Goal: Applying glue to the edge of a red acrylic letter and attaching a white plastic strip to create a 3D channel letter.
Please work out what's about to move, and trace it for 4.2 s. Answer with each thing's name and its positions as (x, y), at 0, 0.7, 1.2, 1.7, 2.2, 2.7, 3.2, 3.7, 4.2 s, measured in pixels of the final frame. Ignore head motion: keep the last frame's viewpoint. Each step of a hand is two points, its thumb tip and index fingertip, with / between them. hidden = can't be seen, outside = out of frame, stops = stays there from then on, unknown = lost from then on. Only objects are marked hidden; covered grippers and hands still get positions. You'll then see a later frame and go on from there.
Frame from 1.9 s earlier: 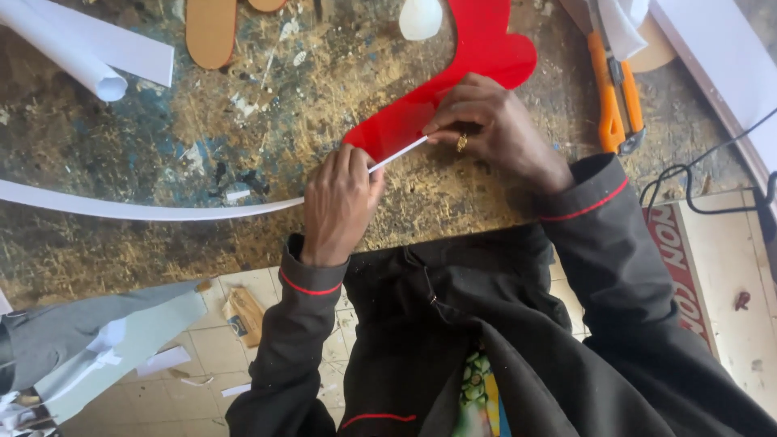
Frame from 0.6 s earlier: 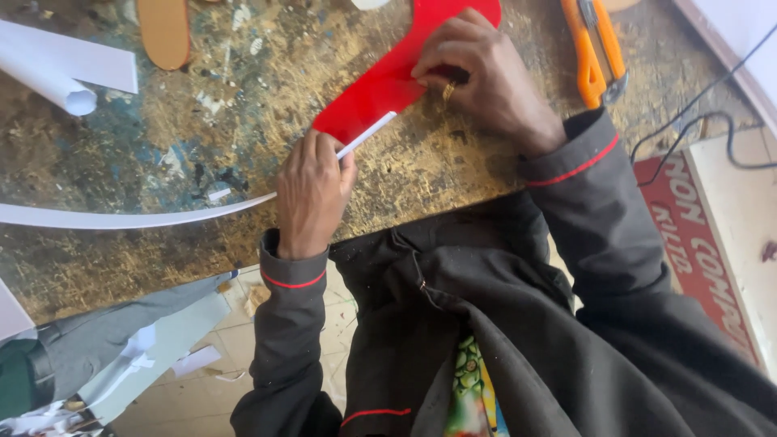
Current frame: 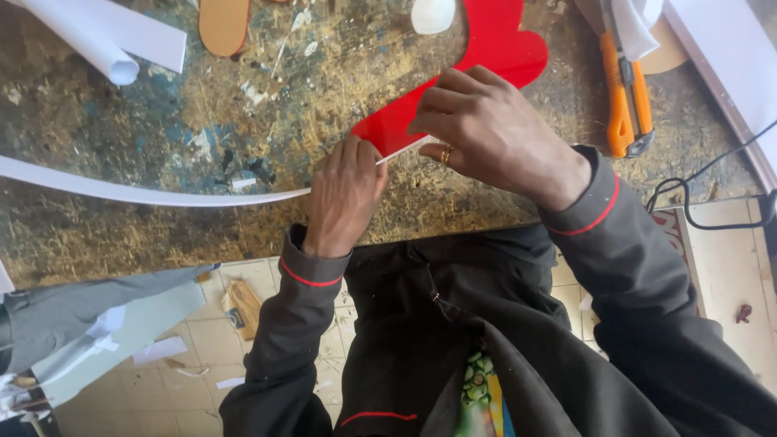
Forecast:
red acrylic letter: (471, 63) (466, 74) (469, 76) (469, 80) (470, 74) (469, 80) (468, 82) (456, 90) (470, 79)
long white plastic strip: (182, 199) (189, 196) (194, 190) (196, 188) (196, 189) (194, 184) (199, 186) (201, 192) (191, 187)
right hand: (421, 152)/(424, 127) (416, 134)/(440, 144) (422, 130)/(441, 144) (416, 132)/(441, 144) (413, 139)/(419, 129) (413, 134)/(429, 132) (411, 131)/(429, 129) (436, 131)/(430, 74) (475, 101)/(469, 36)

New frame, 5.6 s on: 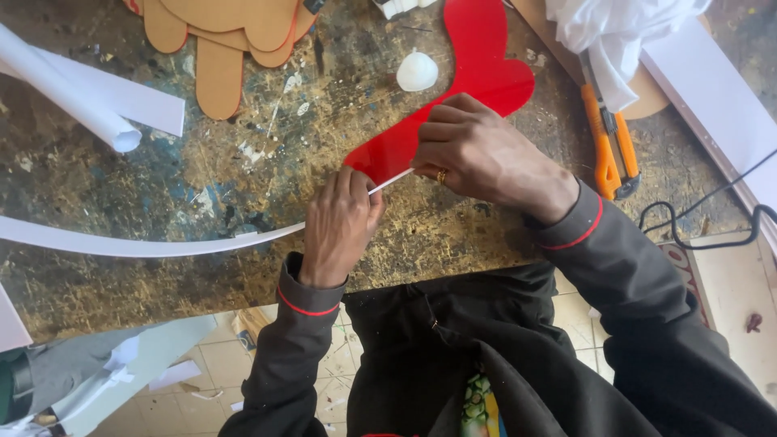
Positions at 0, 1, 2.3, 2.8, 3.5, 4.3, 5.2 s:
red acrylic letter: (452, 100) (443, 121) (443, 121) (443, 121) (443, 121) (443, 121) (443, 109)
long white plastic strip: (182, 249) (186, 247) (207, 246) (207, 245) (203, 246) (161, 255) (163, 255)
translucent glue bottle: (416, 72) (434, 10) outside stops
white spray bottle with long nozzle: (407, 4) (407, 4) (407, 74) (423, 91) (425, 110) (419, 30) (419, 30)
right hand: (408, 170)/(427, 169) (438, 20)/(476, 21) (391, 76)/(434, 104) (403, 89)/(430, 98) (401, 107)/(431, 116) (431, 68)/(425, 16) (433, 165)/(430, 158)

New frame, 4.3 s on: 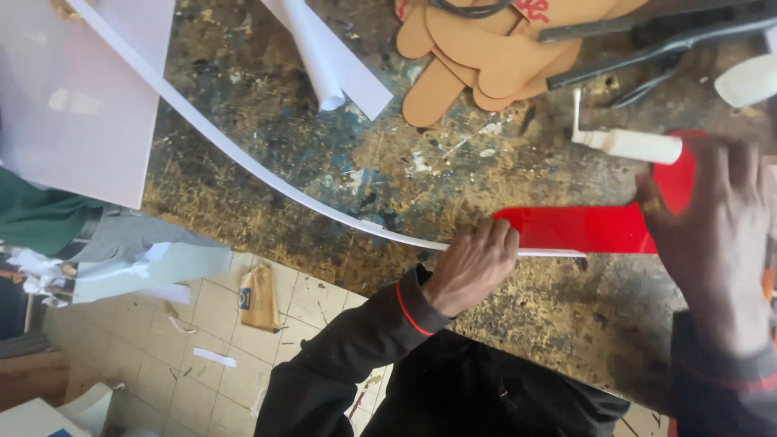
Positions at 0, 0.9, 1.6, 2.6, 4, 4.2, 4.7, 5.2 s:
red acrylic letter: (619, 228) (620, 218) (624, 217) (628, 217) (624, 224) (629, 222) (630, 214) (624, 213)
long white plastic strip: (310, 203) (312, 204) (315, 204) (343, 212) stops
right hand: (645, 184)/(676, 146) (592, 260)/(592, 253) (597, 262)/(595, 257) (597, 255)/(599, 258) (623, 251)/(654, 225) (629, 246)/(684, 220) (625, 242)/(685, 210) (585, 257)/(611, 219)

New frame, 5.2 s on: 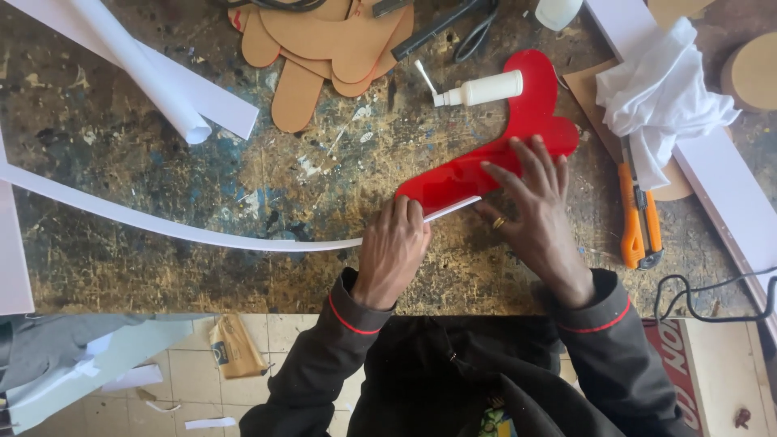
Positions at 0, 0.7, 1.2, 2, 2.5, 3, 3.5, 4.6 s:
long white plastic strip: (243, 243) (241, 240) (241, 239) (235, 265) (243, 259) (240, 249) (238, 243) (233, 241)
crumpled white cloth: (662, 97) (662, 97) (662, 97) (662, 97) (662, 97) (662, 97) (684, 60) (744, 60)
left hand: (417, 219)/(414, 215) (418, 218)/(415, 212) (410, 223)/(412, 217) (387, 233)/(389, 227) (417, 230)/(406, 223) (416, 223)/(411, 220) (420, 220)/(414, 214) (418, 216)/(414, 214)
right hand: (476, 206)/(486, 165) (479, 219)/(485, 176) (463, 215)/(466, 204) (464, 213)/(464, 203) (462, 214)/(464, 203) (490, 200)/(496, 173) (640, 152)/(659, 87) (512, 177)/(545, 132)

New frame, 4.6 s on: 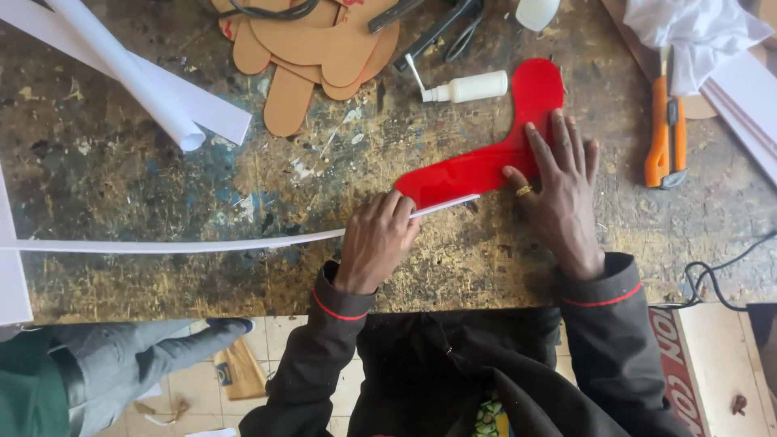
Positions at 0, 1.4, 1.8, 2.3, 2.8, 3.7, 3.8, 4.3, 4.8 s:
red acrylic letter: (500, 158) (501, 158) (498, 156) (490, 151) (490, 143) (481, 154) (479, 154) stops
long white plastic strip: (231, 245) (232, 230) (231, 231) (229, 227) (241, 226) (262, 212) stops
left hand: (411, 213)/(408, 212) (368, 220)/(376, 213) (368, 225)/(379, 217) (376, 233)/(390, 227) (380, 239)/(394, 230) (388, 246)/(415, 236) (384, 245)/(414, 237) (386, 248)/(414, 239) (391, 244)/(421, 239)
right hand: (500, 169)/(530, 124) (473, 202)/(476, 180) (478, 196)/(473, 185) (480, 198)/(477, 186) (502, 197)/(474, 187) (502, 194)/(476, 144) (501, 194)/(476, 149) (505, 194)/(478, 191) (503, 195)/(477, 194)

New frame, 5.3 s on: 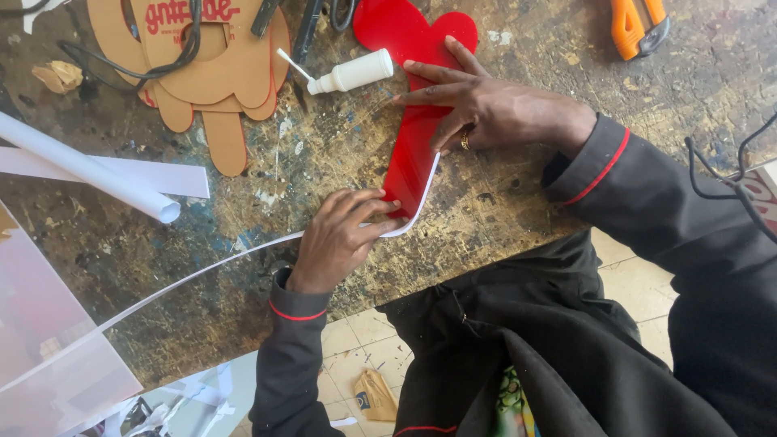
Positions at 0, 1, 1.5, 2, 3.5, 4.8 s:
red acrylic letter: (420, 115) (414, 97) stops
long white plastic strip: (226, 260) (227, 258) (228, 257) (240, 249) (246, 246) (247, 248)
translucent glue bottle: hidden hidden hidden (403, 98) (376, 164) (502, 15)
right hand: (448, 145)/(426, 148) (452, 127)/(425, 130) unknown

